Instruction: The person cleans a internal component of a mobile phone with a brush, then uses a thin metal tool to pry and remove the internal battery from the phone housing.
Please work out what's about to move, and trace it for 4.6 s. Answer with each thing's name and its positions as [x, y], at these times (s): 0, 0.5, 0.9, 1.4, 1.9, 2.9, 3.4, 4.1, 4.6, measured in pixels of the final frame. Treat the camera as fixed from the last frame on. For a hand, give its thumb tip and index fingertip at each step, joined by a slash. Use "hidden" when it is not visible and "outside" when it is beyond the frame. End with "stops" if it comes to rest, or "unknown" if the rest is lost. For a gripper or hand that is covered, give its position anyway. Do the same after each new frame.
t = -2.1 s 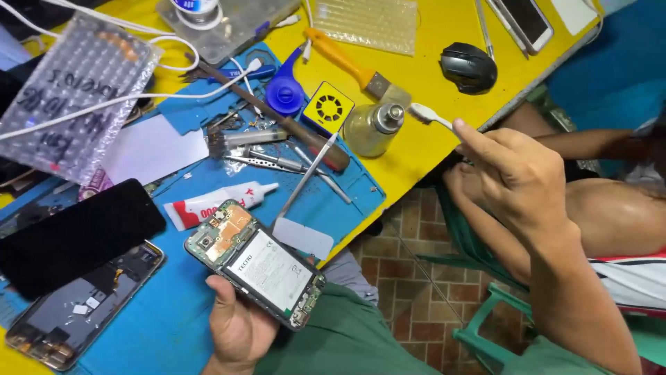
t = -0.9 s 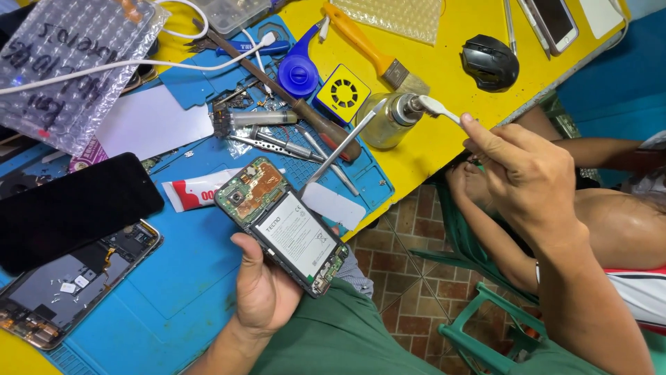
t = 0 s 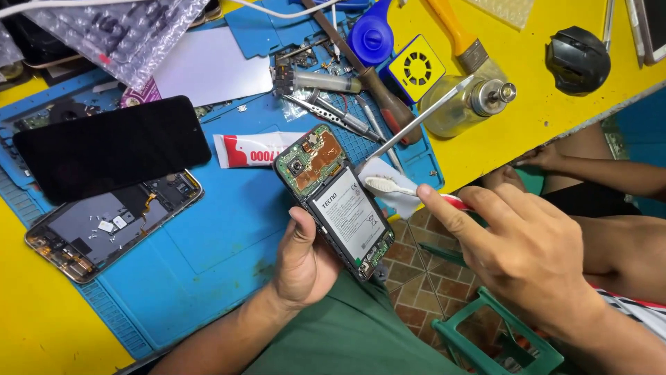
red and white toothbrush: [429, 195] [558, 136] [554, 127] [454, 194] [430, 201] [556, 129] [451, 208] [442, 205] [575, 127]
thin metal pry tool: [413, 124] [414, 125] [414, 124] [419, 126] [417, 130] [414, 137] [422, 135] [420, 138] [415, 128]
small white plastic card: [391, 187] [391, 190] [389, 191] [394, 191] [391, 193] [393, 197] [397, 198] [393, 206] [387, 200]
left hand: [297, 210]/[343, 175] [294, 209]/[338, 174] [292, 209]/[340, 175] [300, 208]/[344, 175] [299, 213]/[347, 182] [296, 216]/[340, 183] [300, 210]/[345, 179] [296, 212]/[356, 178] [295, 211]/[343, 175]
right hand: [465, 205]/[423, 186] [560, 151]/[567, 131] [554, 147]/[558, 122] [494, 209]/[462, 190] [472, 209]/[428, 194] [554, 152]/[560, 127] [483, 219]/[452, 200] [475, 213]/[445, 200] [574, 144]/[581, 120]

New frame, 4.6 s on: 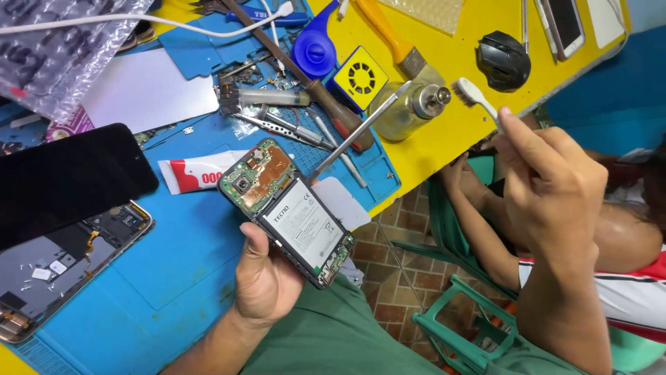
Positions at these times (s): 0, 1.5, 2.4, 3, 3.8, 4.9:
red and white toothbrush: [499, 119] [376, 205] [490, 118] [419, 188] [381, 203] [490, 140]
right hand: [501, 134]/[503, 112] [413, 206]/[373, 197] [491, 135]/[492, 113] [450, 200]/[424, 182] [418, 210]/[378, 195] [489, 157]/[492, 136]

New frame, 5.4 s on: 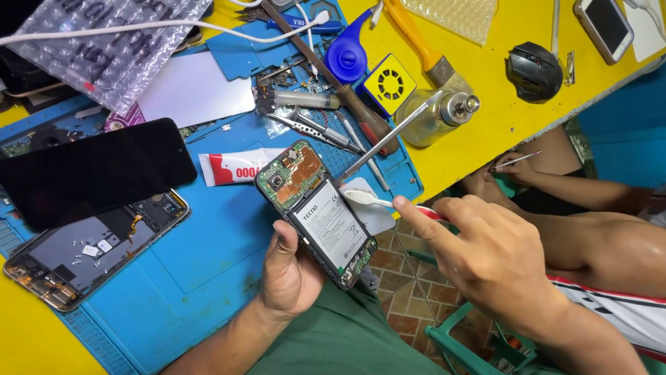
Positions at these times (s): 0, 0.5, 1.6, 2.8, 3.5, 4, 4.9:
opened Tecno phone with battery: [316, 216] [316, 218] [312, 216] [313, 219] [319, 219] [313, 215] [218, 280]
red and white toothbrush: [404, 207] [403, 209] [514, 142] [400, 231] [424, 209] [447, 204] [335, 134]
thin metal pry tool: [382, 143] [389, 140] [385, 139] [395, 144] [425, 148] [417, 147] [269, 188]
small white plastic card: [367, 206] [369, 209] [363, 210] [359, 214] [373, 216] [387, 219] [327, 147]
left hand: [280, 223]/[317, 185] [283, 226]/[318, 188] [277, 225]/[321, 184] [265, 219]/[325, 186] [266, 212]/[332, 190] [259, 207]/[336, 187] [149, 290]/[226, 235]
right hand: [440, 215]/[399, 198] [440, 216]/[401, 200] [514, 159]/[520, 138] [385, 240]/[386, 229] [407, 218]/[406, 215] [416, 222]/[421, 210] [350, 152]/[350, 128]

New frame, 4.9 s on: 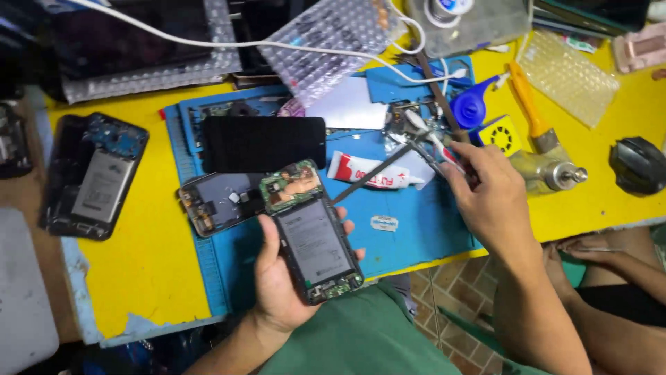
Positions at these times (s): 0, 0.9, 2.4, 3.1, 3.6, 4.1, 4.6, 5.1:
opened Tecno phone with battery: [310, 232] [335, 236] [339, 244] stops
thin metal pry tool: [375, 172] [430, 203] [429, 200] [426, 199] [423, 199] [420, 199] stops
left hand: [262, 219]/[325, 200] [295, 215]/[365, 215] [304, 214]/[376, 230] stops
right hand: [445, 166]/[451, 146] [389, 214]/[386, 210] [396, 214]/[391, 213] [393, 212]/[390, 213] stops

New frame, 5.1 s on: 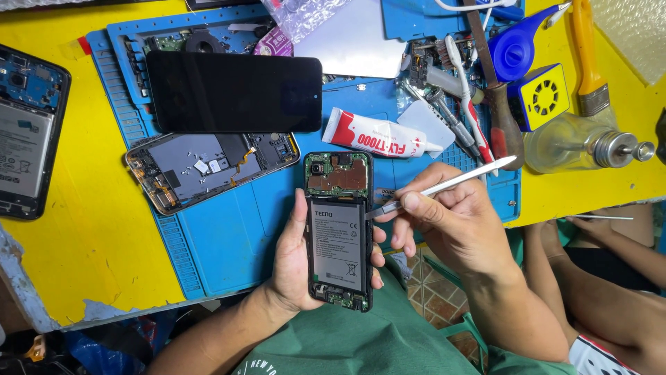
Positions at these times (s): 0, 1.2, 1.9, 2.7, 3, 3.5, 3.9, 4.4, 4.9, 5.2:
opened Tecno phone with battery: [339, 231] [358, 230] [356, 224] [323, 223] [326, 227] [331, 234] [331, 236] [333, 238] stops
thin metal pry tool: [441, 186] [505, 201] [483, 293] [399, 306] [392, 308] [428, 226] [418, 197] [415, 191] stops
left hand: [298, 193]/[380, 215] [311, 199]/[377, 208] [352, 226]/[349, 179] [319, 226]/[277, 205] [320, 229]/[274, 208] [322, 238]/[276, 219] [327, 241]/[279, 224] [329, 244]/[279, 227] stops
right hand: [407, 200]/[402, 199] [441, 221]/[437, 214] [417, 269]/[401, 265] [352, 282]/[347, 275] [367, 284]/[346, 272] [369, 252]/[370, 240] [365, 236]/[366, 229] [362, 235]/[372, 225] [366, 232]/[375, 221] [366, 231]/[375, 222]

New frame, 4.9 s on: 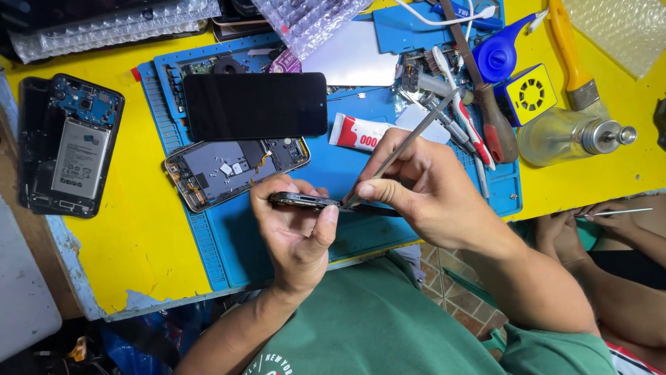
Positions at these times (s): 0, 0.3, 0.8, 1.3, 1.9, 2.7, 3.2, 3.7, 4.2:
opened Tecno phone with battery: [335, 204] [336, 204] [337, 205] [338, 204] [335, 199] [326, 209] [330, 205] [334, 204] [337, 189]
thin metal pry tool: [401, 149] [401, 148] [400, 148] [402, 147] [414, 150] [397, 139] [410, 156] [411, 259] [444, 256]
left hand: [331, 210]/[286, 193] [332, 211]/[287, 193] [332, 212]/[288, 193] [332, 210]/[288, 192] [345, 216]/[290, 186] [317, 208]/[326, 200] [308, 211]/[319, 208] [311, 202]/[319, 204] [316, 189]/[318, 192]
right hand: [358, 190]/[367, 181] [358, 189]/[367, 182] [359, 189]/[367, 180] [359, 188]/[368, 180] [360, 181]/[363, 184] [345, 186]/[347, 189] [347, 201]/[345, 196] [350, 237]/[354, 225] [412, 241]/[417, 234]

